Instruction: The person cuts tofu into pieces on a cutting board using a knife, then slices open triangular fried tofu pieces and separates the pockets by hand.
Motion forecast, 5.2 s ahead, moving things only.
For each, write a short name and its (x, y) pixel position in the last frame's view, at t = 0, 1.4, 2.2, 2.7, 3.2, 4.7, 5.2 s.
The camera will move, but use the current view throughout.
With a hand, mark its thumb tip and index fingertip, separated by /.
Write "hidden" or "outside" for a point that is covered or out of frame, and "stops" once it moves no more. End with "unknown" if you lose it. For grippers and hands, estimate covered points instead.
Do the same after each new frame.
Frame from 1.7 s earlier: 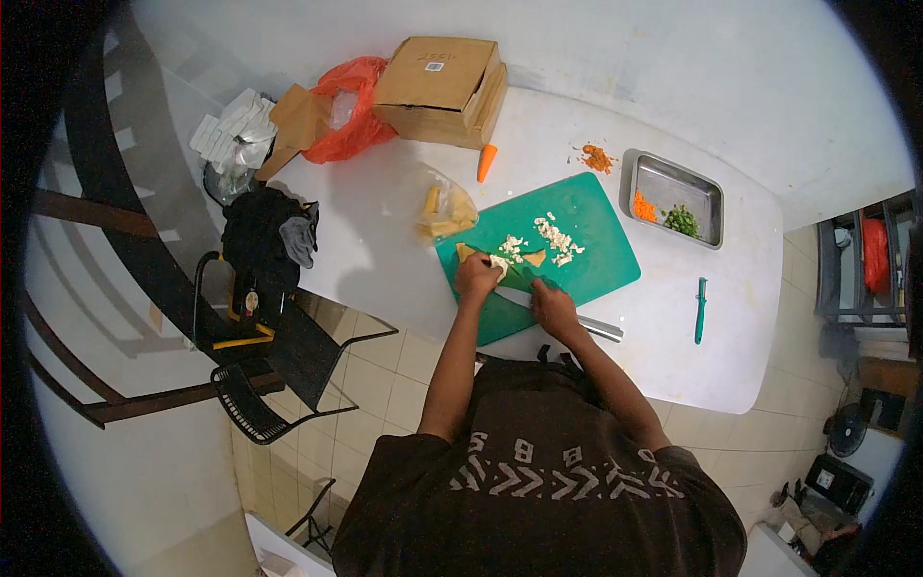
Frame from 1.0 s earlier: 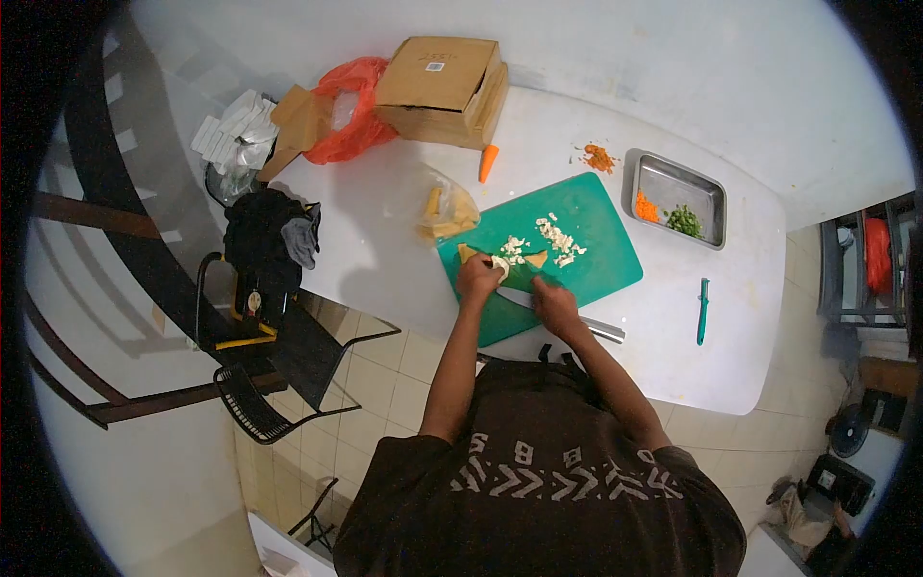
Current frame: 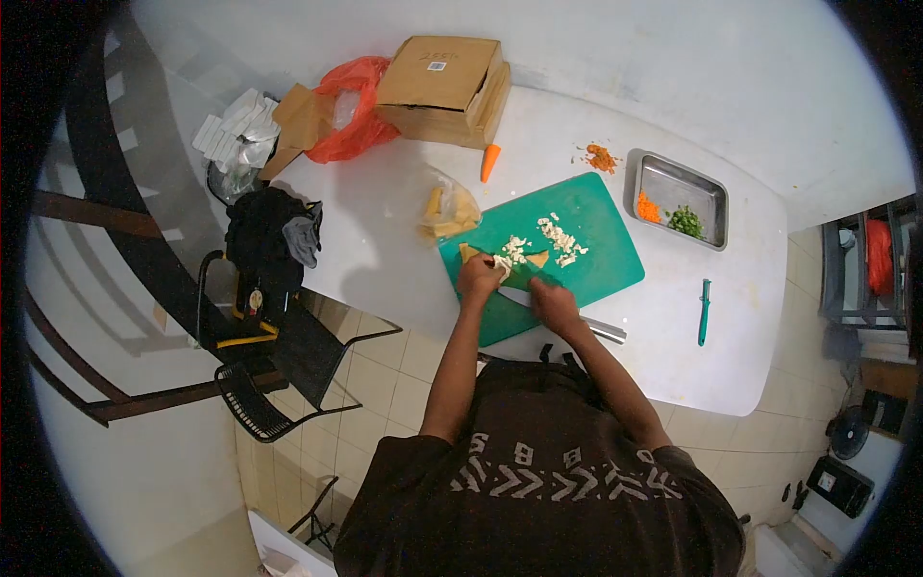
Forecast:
triangular fried tofu pocket: (500, 265) (501, 265) (501, 265) (500, 265) (500, 265) (529, 255) (557, 252)
right hand: (536, 293)/(536, 286) (537, 295)/(536, 285) (539, 298)/(539, 291) (543, 298)/(543, 290) (543, 300)/(543, 287) (540, 253)/(539, 249) (567, 251)/(566, 248)

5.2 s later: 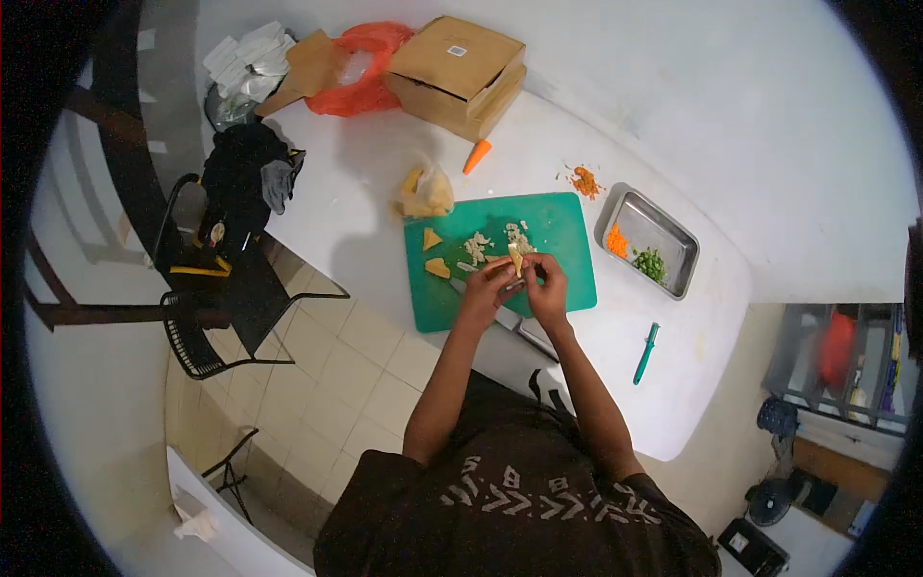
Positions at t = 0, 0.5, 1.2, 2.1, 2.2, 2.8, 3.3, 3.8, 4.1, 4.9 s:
triangular fried tofu pocket: (516, 260) (540, 285) (538, 302) (503, 297) (489, 291) (447, 245) stops
small fried tofu triangle: (498, 261) (498, 261) (498, 261) (498, 261) (498, 261) (498, 261) (494, 267) (491, 260) (471, 258) (430, 299)
left hand: (510, 267)/(514, 259) (536, 291)/(536, 280) (541, 312)/(543, 300) (499, 301)/(493, 287) (481, 293)/(477, 279) (400, 262)/(403, 260) (434, 264)/(431, 246) (449, 273)/(447, 256) (452, 257)/(455, 255) (420, 290)/(432, 285)
right hand: (527, 261)/(527, 258) (559, 300)/(559, 291) (582, 316)/(580, 306) (512, 309)/(506, 295) (499, 298)/(494, 284) (450, 243)/(451, 241) (480, 265)/(481, 255) (493, 267)/(492, 252) (474, 262)/(472, 255) (517, 335)/(520, 312)

